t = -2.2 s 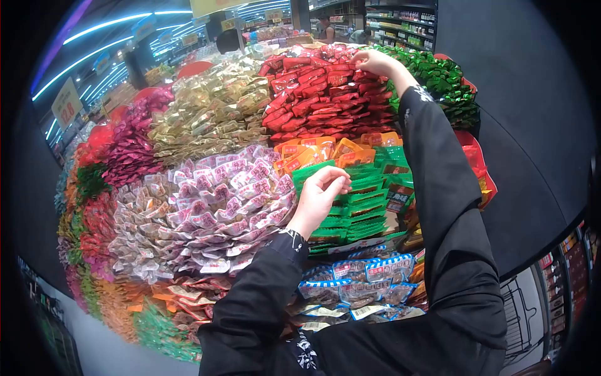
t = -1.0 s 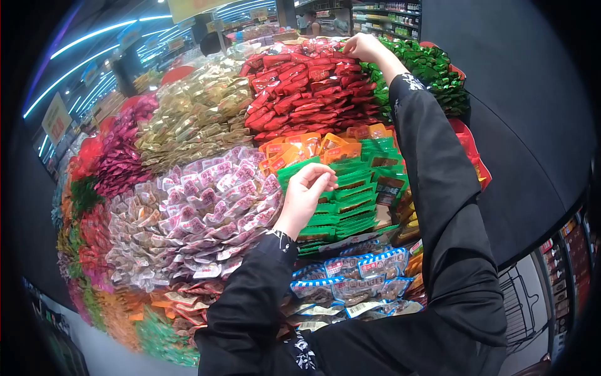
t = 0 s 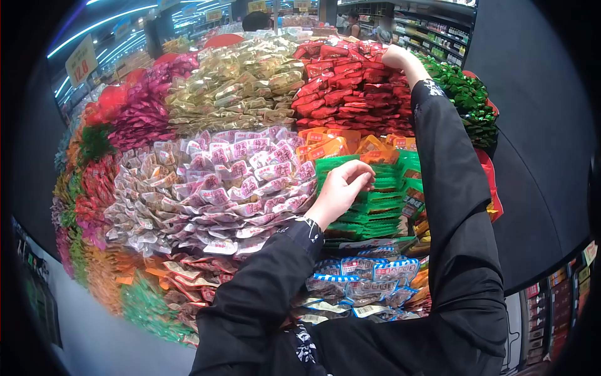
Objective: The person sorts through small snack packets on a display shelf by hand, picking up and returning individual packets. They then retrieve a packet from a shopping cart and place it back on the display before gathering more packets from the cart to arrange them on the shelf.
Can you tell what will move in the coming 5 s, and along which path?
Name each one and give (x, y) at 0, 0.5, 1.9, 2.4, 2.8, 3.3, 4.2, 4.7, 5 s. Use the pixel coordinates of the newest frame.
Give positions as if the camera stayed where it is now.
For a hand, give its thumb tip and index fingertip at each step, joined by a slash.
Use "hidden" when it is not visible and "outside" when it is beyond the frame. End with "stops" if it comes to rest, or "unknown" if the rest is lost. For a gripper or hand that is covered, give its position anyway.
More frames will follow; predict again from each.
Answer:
small red foil snack packet: (383, 58) (349, 50) hidden hidden hidden hidden hidden hidden hidden
right hand: (382, 57)/(386, 61) (353, 46)/(345, 44) (296, 48)/(296, 44) (320, 40)/(329, 39) (304, 51)/(307, 45) (321, 58)/(329, 46) (366, 63)/(367, 54) (340, 63)/(343, 58) (386, 33)/(385, 21)

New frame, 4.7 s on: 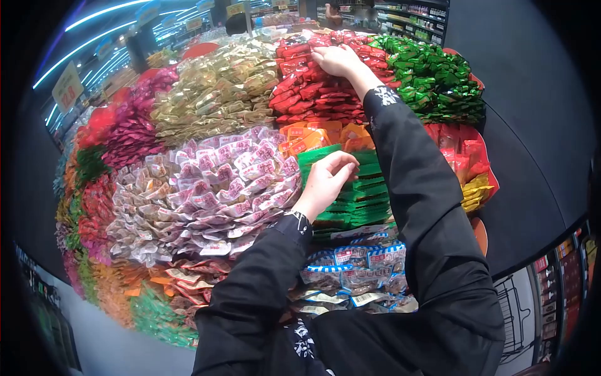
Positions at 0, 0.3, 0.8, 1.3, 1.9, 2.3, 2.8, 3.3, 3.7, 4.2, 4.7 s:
left hand: (353, 165)/(357, 164) (353, 164)/(356, 164) (362, 170)/(362, 168) (308, 75)/(312, 71) (319, 74)/(321, 67) (341, 62)/(342, 54) (350, 67)/(352, 63) (349, 107)/(343, 68) (350, 92)/(345, 58) (351, 94)/(348, 61) (349, 100)/(343, 53)
right hand: (313, 56)/(316, 51) (351, 20)/(350, 8) (481, 230)/(472, 221) (450, 225)/(447, 214) (347, 74)/(350, 73) (352, 74)/(352, 69) (357, 76)/(356, 72) (349, 77)/(352, 51) (345, 71)/(346, 48) (349, 73)/(357, 55) (348, 57)/(359, 55)

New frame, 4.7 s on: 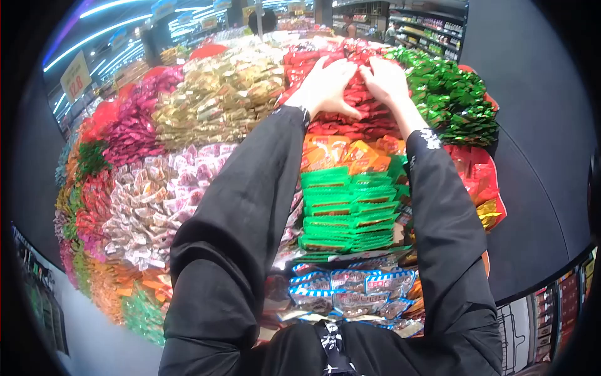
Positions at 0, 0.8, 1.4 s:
left hand: (358, 115)/(355, 64) outside outside
right hand: (360, 69)/(372, 67) outside outside

